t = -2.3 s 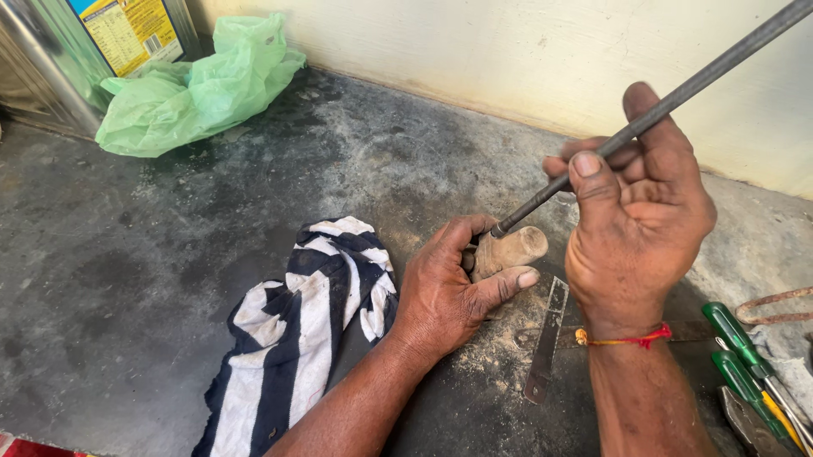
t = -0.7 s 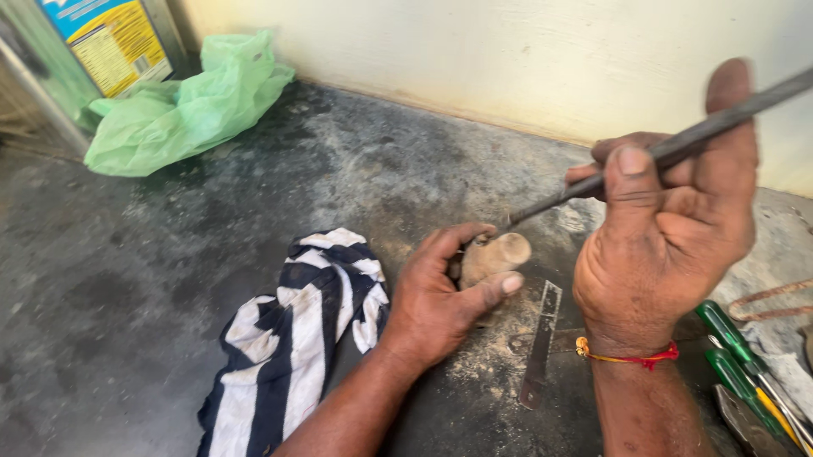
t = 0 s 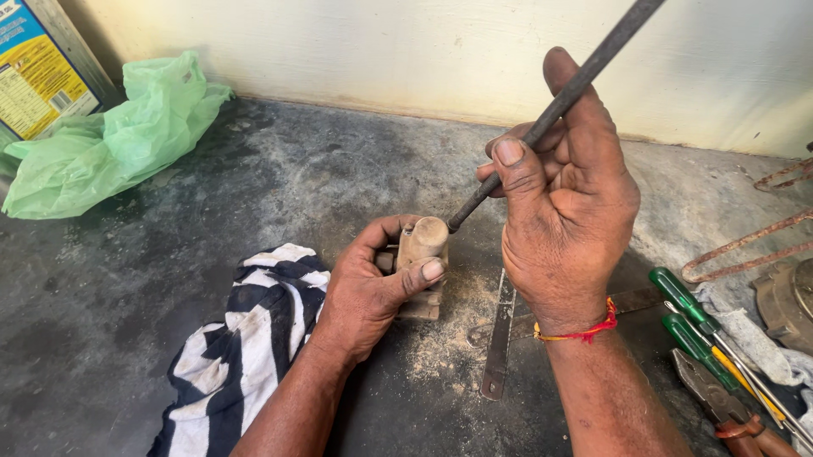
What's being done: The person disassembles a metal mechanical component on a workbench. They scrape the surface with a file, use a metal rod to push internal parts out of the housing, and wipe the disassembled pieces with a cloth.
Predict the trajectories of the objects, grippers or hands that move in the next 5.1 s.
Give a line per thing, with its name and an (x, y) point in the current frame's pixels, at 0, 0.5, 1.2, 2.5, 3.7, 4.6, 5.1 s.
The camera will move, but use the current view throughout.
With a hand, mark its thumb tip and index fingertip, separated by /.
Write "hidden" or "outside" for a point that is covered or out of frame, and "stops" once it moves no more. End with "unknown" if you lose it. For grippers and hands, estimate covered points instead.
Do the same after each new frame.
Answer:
long metal rod (T-handle socket wrench): (559, 108) (531, 111) (555, 68) hidden hidden (582, 86) (567, 103)
left hand: (441, 265)/(426, 225) (445, 266)/(431, 228) (447, 263)/(435, 227) (446, 267)/(436, 225) (451, 269)/(445, 232) (448, 254)/(435, 222) (453, 262)/(440, 227)
right hand: (506, 148)/(556, 80) (480, 150)/(518, 91) (576, 90)/(523, 66) unknown

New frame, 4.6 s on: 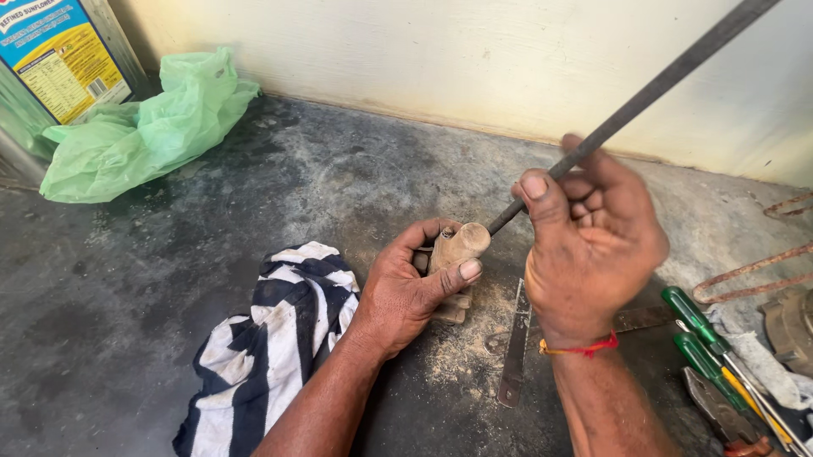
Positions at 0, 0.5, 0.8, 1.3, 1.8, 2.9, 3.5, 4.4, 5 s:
long metal rod (T-handle socket wrench): (626, 114) (605, 129) (603, 134) (604, 136) (615, 133) (625, 166) (630, 169) (595, 181) (585, 196)
left hand: (479, 263)/(461, 231) (484, 270)/(467, 236) (478, 268)/(461, 233) (486, 278)/(469, 236) (486, 280)/(465, 235) (481, 272)/(456, 230) (484, 284)/(450, 226) (468, 291)/(454, 230) (469, 297)/(456, 238)
right hand: (537, 173)/(573, 139) (533, 175)/(560, 144) (548, 186)/(569, 144) (534, 181)/(569, 136) (535, 178)/(554, 158) (540, 177)/(575, 143) (556, 180)/(581, 151) (541, 189)/(594, 141) (577, 176)/(596, 143)

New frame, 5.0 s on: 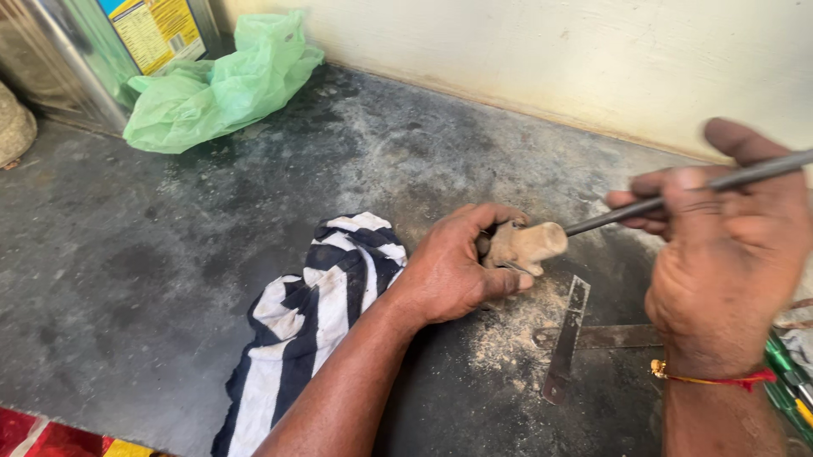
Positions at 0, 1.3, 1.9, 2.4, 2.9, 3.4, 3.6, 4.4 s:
long metal rod (T-handle socket wrench): (692, 190) (692, 182) (699, 168) (686, 169) (688, 171) (682, 174) (686, 174) (689, 177)
dusty metal component housing: (523, 246) (519, 226) stops
left hand: (532, 288)/(523, 225) (533, 261)/(510, 202) stops
right hand: (687, 166)/(715, 130) (632, 166)/(661, 156) (634, 175)/(656, 144) (647, 167)/(665, 138) (653, 163)/(689, 131) (662, 170)/(708, 128) (664, 167)/(720, 124) (677, 169)/(736, 126)

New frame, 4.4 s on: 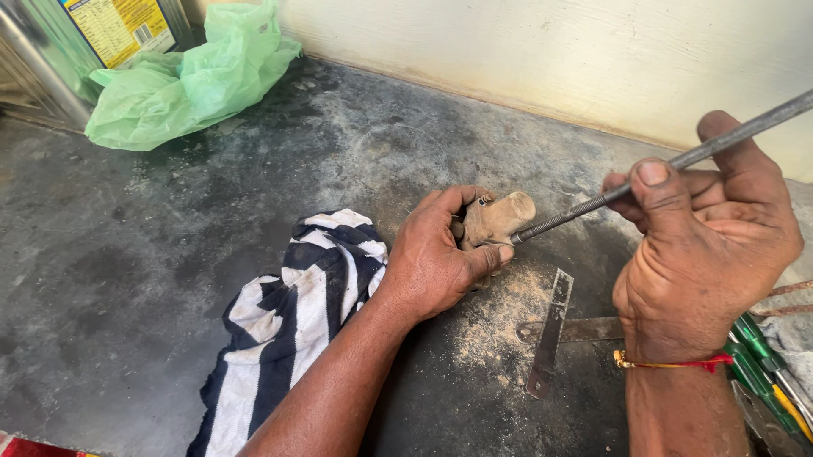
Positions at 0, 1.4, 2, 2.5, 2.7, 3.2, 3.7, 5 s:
long metal rod (T-handle socket wrench): (664, 170) (654, 166) (654, 163) (659, 171) (654, 164) (658, 194) (666, 199) (701, 181)
dusty metal component housing: (494, 221) (493, 218) (490, 217) (496, 221) (497, 220) (500, 222) (492, 217) (512, 219)
left hand: (511, 256)/(488, 201) (508, 253)/(485, 197) (509, 253)/(485, 196) (509, 255)/(486, 199) (508, 257)/(486, 201) (514, 257)/(491, 198) (512, 250)/(486, 198) (500, 241)/(510, 230)
right hand: (653, 162)/(710, 119) (651, 168)/(706, 114) (656, 166)/(727, 114) (644, 162)/(708, 115) (655, 168)/(720, 108) (670, 171)/(716, 134) (687, 159)/(723, 130) (645, 173)/(666, 162)

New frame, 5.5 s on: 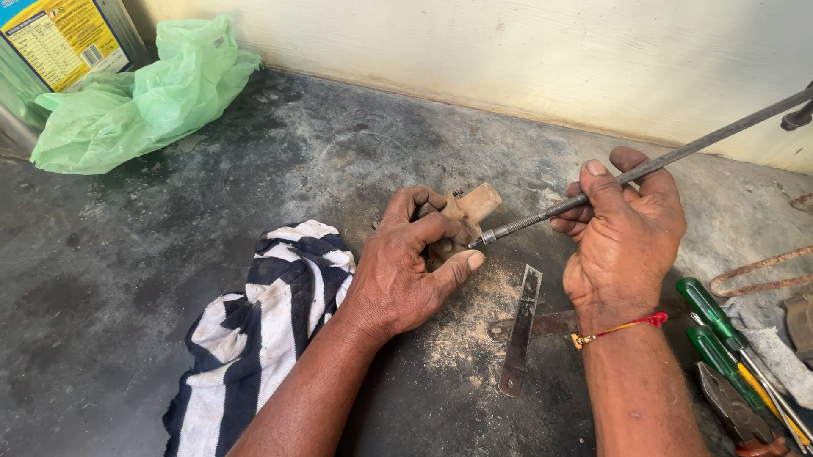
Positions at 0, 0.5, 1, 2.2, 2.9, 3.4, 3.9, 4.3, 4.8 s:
long metal rod (T-handle socket wrench): (650, 166) (659, 173) (635, 164) (611, 166) (623, 158) (622, 179) (601, 164) (585, 162) (590, 162)
dusty metal component housing: (466, 213) (475, 224) (462, 231) stops
left hand: (479, 262)/(465, 240) (469, 272)/(466, 257) (475, 261)/(443, 190) (471, 256)/(445, 201) (476, 244)/(465, 225) (476, 249)/(466, 224) (468, 250)/(453, 229) (472, 251)/(456, 227) (474, 252)/(454, 222)
right hand: (591, 166)/(617, 152) (609, 164)/(634, 154) (621, 152)/(631, 128) (605, 154)/(605, 132) (610, 143)/(607, 139) (789, 45)/(763, 33) (787, 45)/(765, 45) (554, 141)/(580, 114) (579, 154)/(607, 112)

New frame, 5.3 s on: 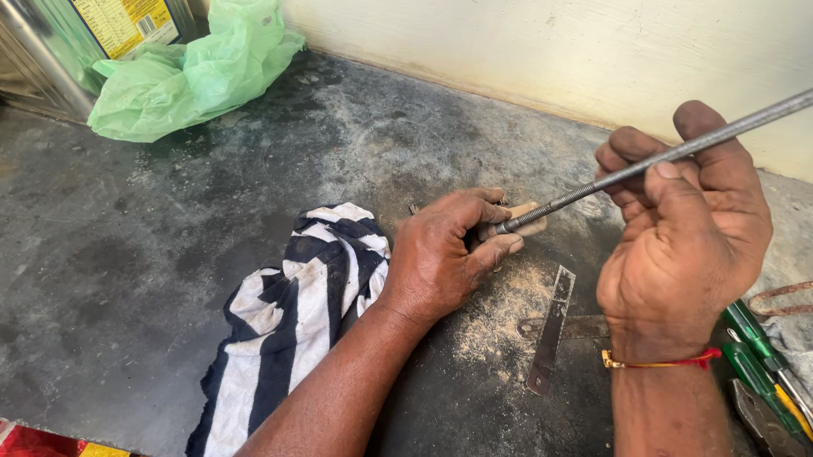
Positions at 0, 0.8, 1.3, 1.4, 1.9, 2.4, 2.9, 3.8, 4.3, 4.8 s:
right hand: (661, 159)/(683, 117) (632, 151)/(679, 112) (641, 161)/(684, 111) (631, 153)/(683, 115) (643, 164)/(673, 107) (635, 148)/(682, 116) (627, 154)/(665, 119) (636, 153)/(700, 110) (654, 151)/(712, 110) (654, 155)/(716, 114)

